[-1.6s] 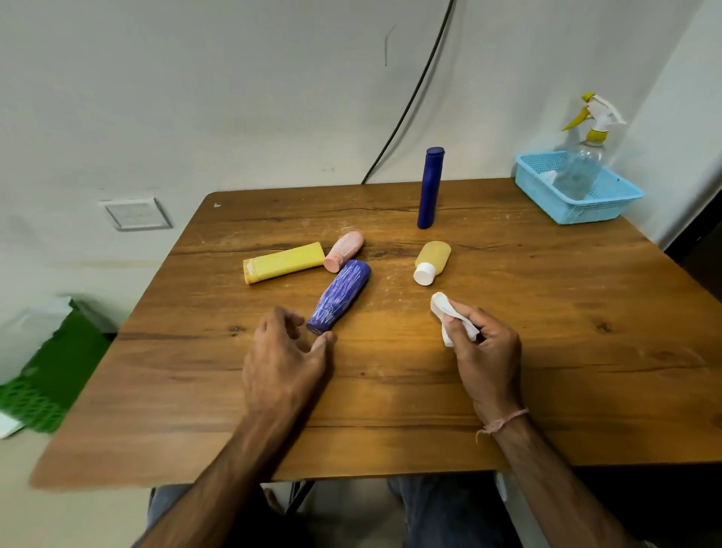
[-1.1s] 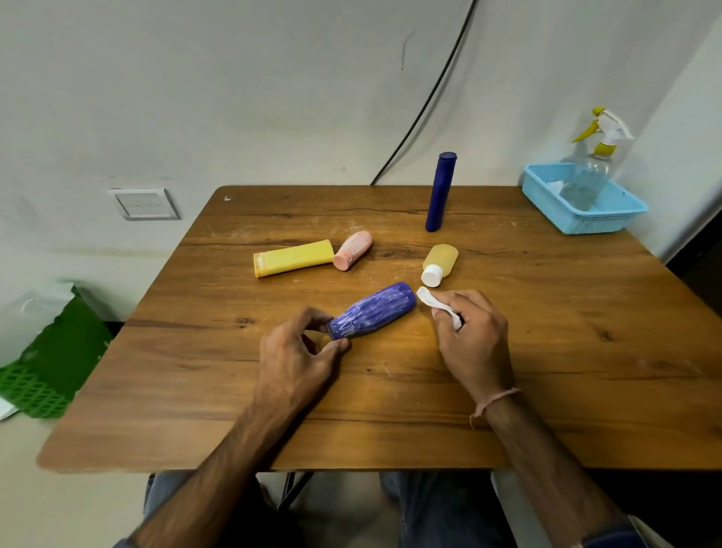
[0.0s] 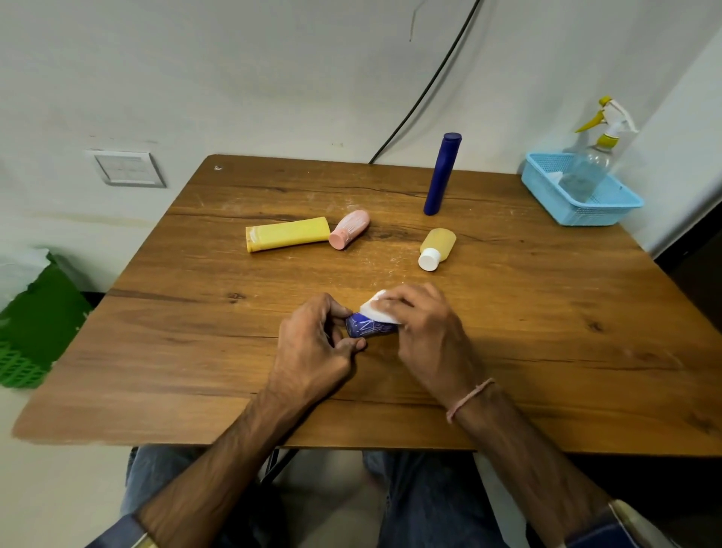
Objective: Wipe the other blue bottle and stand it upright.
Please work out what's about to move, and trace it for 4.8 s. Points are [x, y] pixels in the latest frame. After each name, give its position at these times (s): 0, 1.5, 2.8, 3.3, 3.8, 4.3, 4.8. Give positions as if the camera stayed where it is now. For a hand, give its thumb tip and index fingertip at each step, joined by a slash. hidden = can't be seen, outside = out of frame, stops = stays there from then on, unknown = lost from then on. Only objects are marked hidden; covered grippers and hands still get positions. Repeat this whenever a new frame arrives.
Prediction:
blue bottle with tapered neck: [381, 324] [391, 301] [394, 298] [400, 294] [400, 302] [401, 293] [383, 298]
folded white wipe: [378, 308] [373, 320] [359, 318] [379, 315] [427, 289] [374, 309] [398, 294]
left hand: [362, 343]/[347, 318] [365, 324]/[350, 317] [346, 304]/[347, 322] [349, 328]/[353, 314] [372, 326]/[360, 303] [376, 319]/[360, 318] [377, 302]/[361, 286]
right hand: [411, 314]/[388, 294] [403, 329]/[376, 310] [380, 325]/[359, 305] [388, 321]/[376, 295] [450, 294]/[431, 271] [395, 324]/[377, 296] [421, 294]/[401, 268]

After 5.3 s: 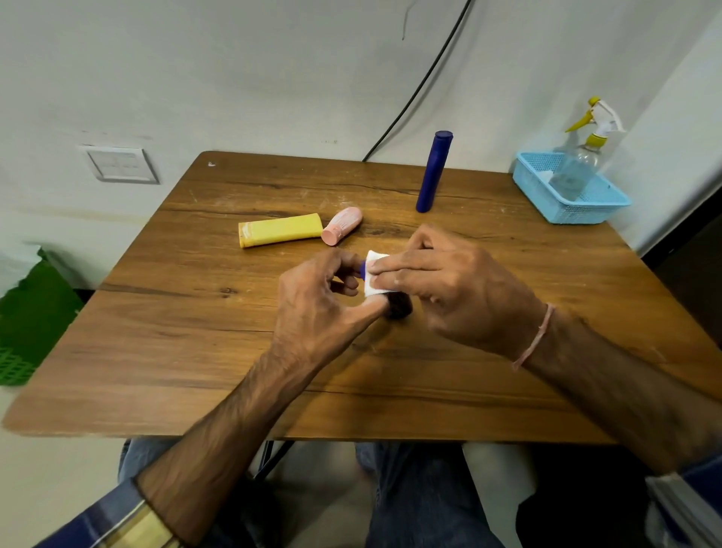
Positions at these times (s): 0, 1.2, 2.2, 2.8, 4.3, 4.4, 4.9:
blue bottle with tapered neck: [378, 294] [376, 326] [395, 318] [393, 324] [380, 229] [383, 211] [399, 191]
folded white wipe: [376, 275] [408, 322] [367, 336] [410, 317] [444, 304] [442, 303] [438, 304]
left hand: [385, 283]/[366, 259] [340, 323]/[335, 297] [362, 352]/[350, 344] [370, 343]/[353, 350] [384, 188]/[373, 183] [403, 172]/[395, 163] [399, 163]/[410, 139]
right hand: [402, 283]/[378, 274] [431, 338]/[409, 310] [402, 348]/[374, 326] [440, 331]/[413, 305] [441, 306]/[438, 284] [440, 305]/[435, 285] [437, 306]/[431, 285]

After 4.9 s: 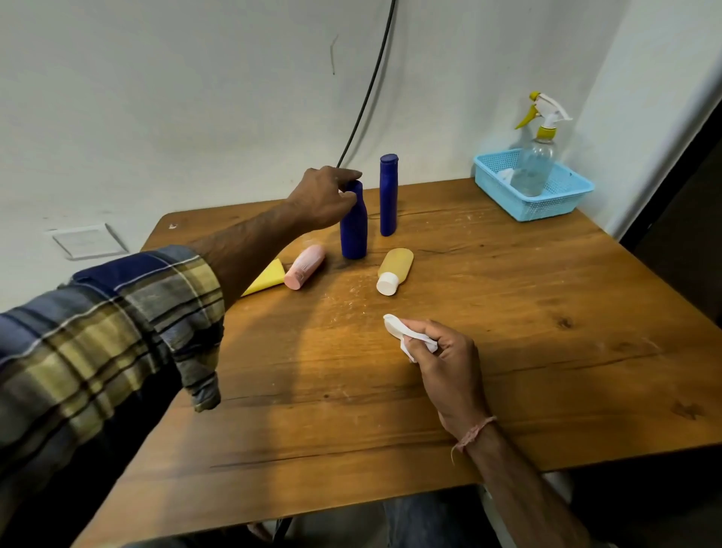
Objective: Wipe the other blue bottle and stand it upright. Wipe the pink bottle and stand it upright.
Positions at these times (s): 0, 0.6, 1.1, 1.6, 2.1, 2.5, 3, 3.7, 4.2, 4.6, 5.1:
pink bottle: [305, 266] [305, 266] [305, 264] [310, 314] [332, 369] [335, 374] [336, 374] [330, 373] [333, 379] [336, 390] [344, 400]
folded white wipe: [407, 336] [407, 335] [406, 338] [401, 344] [377, 355] [368, 348] [363, 349] [303, 409] [306, 415] [384, 371] [395, 384]
left hand: [346, 196]/[354, 171] [311, 232]/[295, 224] [306, 284]/[282, 293] [301, 337]/[290, 342] [316, 400]/[302, 383] [317, 406]/[305, 388] [321, 411]/[304, 385] [323, 415]/[292, 374] [311, 411]/[298, 390] [313, 429]/[296, 390] [327, 435]/[310, 404]
right hand: [408, 338]/[397, 318] [407, 338]/[396, 319] [405, 341]/[395, 321] [402, 349]/[392, 327] [382, 358]/[374, 340] [367, 363]/[359, 331] [373, 360]/[356, 332] [320, 421]/[299, 399] [330, 420]/[307, 396] [392, 380]/[378, 355] [397, 390]/[385, 364]

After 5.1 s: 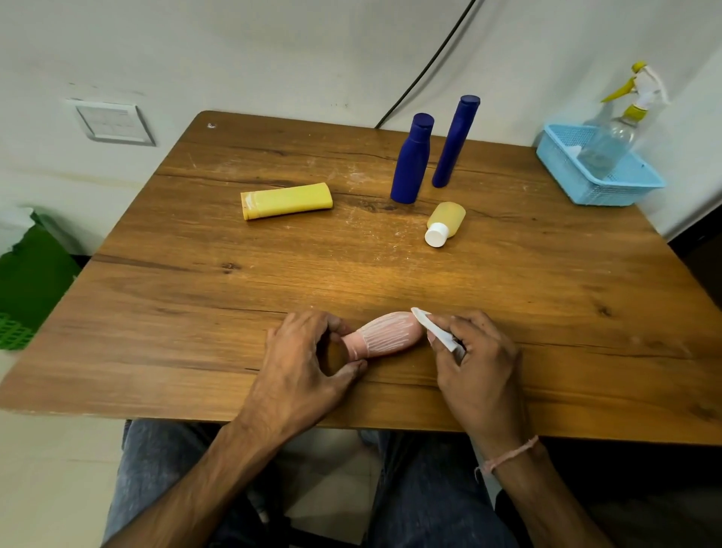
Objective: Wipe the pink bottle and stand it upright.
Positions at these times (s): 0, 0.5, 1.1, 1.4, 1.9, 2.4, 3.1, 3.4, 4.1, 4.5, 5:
pink bottle: [385, 336] [380, 336] [379, 335] [377, 320] [381, 317] [373, 329] [396, 310] [395, 294] [358, 235] [388, 209] [404, 202]
folded white wipe: [437, 331] [417, 327] [413, 308] [349, 346] [354, 340] [388, 318] [423, 291] [434, 268] [450, 302] [438, 306] [429, 312]
left hand: [362, 364]/[350, 333] [360, 368]/[351, 336] [357, 363]/[342, 306] [361, 355]/[330, 295] [360, 355]/[330, 296] [361, 355]/[350, 320] [365, 313]/[366, 333] [360, 305]/[387, 325] [375, 268]/[375, 266] [406, 232]/[383, 212] [411, 231]/[392, 214]
right hand: [437, 338]/[431, 310] [421, 341]/[416, 307] [421, 326]/[406, 298] [379, 351]/[359, 338] [381, 354]/[358, 338] [409, 331]/[390, 309] [437, 292]/[430, 264] [454, 280]/[446, 249] [449, 299]/[451, 281] [435, 302]/[437, 290] [426, 308]/[425, 296]

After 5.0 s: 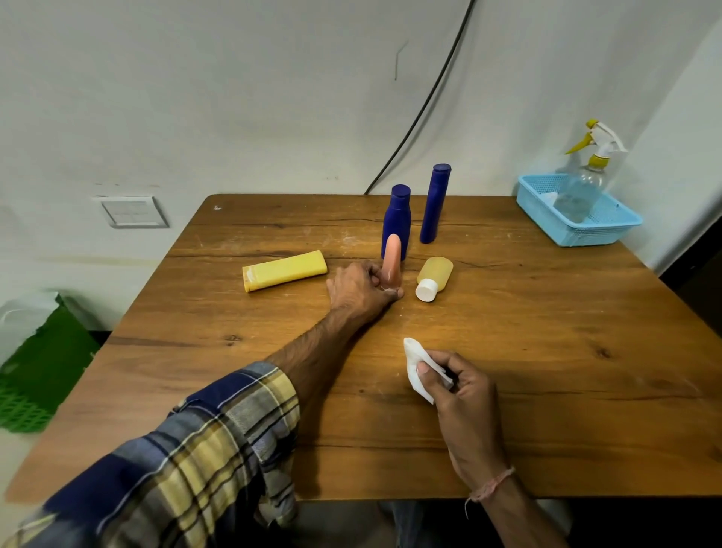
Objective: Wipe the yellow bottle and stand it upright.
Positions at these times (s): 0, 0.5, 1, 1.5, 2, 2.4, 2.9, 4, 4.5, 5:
long flat yellow bottle: [285, 270] [285, 270] [293, 280] [361, 374] [420, 374] [416, 380] [410, 373] [405, 382] [405, 376] [387, 375]
folded white wipe: [422, 369] [420, 369] [422, 372] [412, 359] [363, 393] [375, 384] [370, 405] [430, 360] [396, 332] [449, 381]
left hand: [402, 288]/[383, 273] [267, 303]/[234, 280] [266, 302]/[252, 274] [333, 413]/[318, 357] [374, 421]/[363, 366] [375, 421]/[364, 369] [383, 413]/[360, 370] [379, 409]/[365, 351] [420, 403]/[399, 334] [407, 387]/[377, 314]
right hand: [419, 366]/[417, 355] [417, 368]/[415, 356] [418, 371]/[415, 360] [412, 362]/[408, 348] [384, 407]/[359, 377] [404, 400]/[370, 368] [410, 413]/[383, 392] [440, 370]/[422, 338] [427, 340]/[404, 320] [481, 390]/[443, 369]

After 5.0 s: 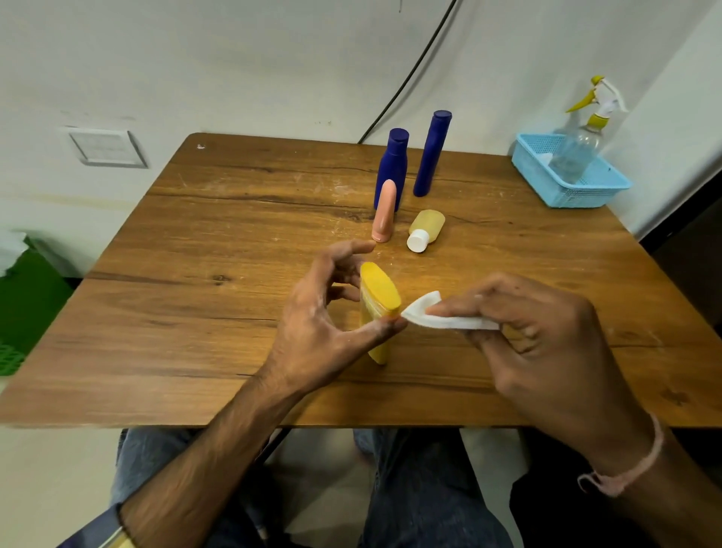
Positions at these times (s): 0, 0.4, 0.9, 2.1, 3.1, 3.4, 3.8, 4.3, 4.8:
long flat yellow bottle: [379, 310] [354, 290] [337, 268] [338, 313] [388, 328] [380, 325] [379, 320] [382, 316] [386, 310]
folded white wipe: [440, 314] [415, 305] [383, 295] [374, 303] [405, 306] [381, 306] [380, 311] [396, 309] [363, 328]
left hand: [399, 320]/[372, 250] [393, 284]/[357, 243] [345, 287]/[329, 205] [328, 311]/[331, 253] [389, 359]/[356, 307] [389, 352]/[349, 307] [386, 348]/[342, 308] [389, 343]/[341, 312] [384, 333]/[341, 319]
right hand: [470, 324]/[436, 301] [414, 310]/[409, 287] [386, 299]/[378, 282] [376, 308]/[370, 291] [427, 317]/[396, 296] [413, 322]/[382, 302] [414, 324]/[381, 309] [421, 322]/[389, 304] [402, 338]/[367, 323]

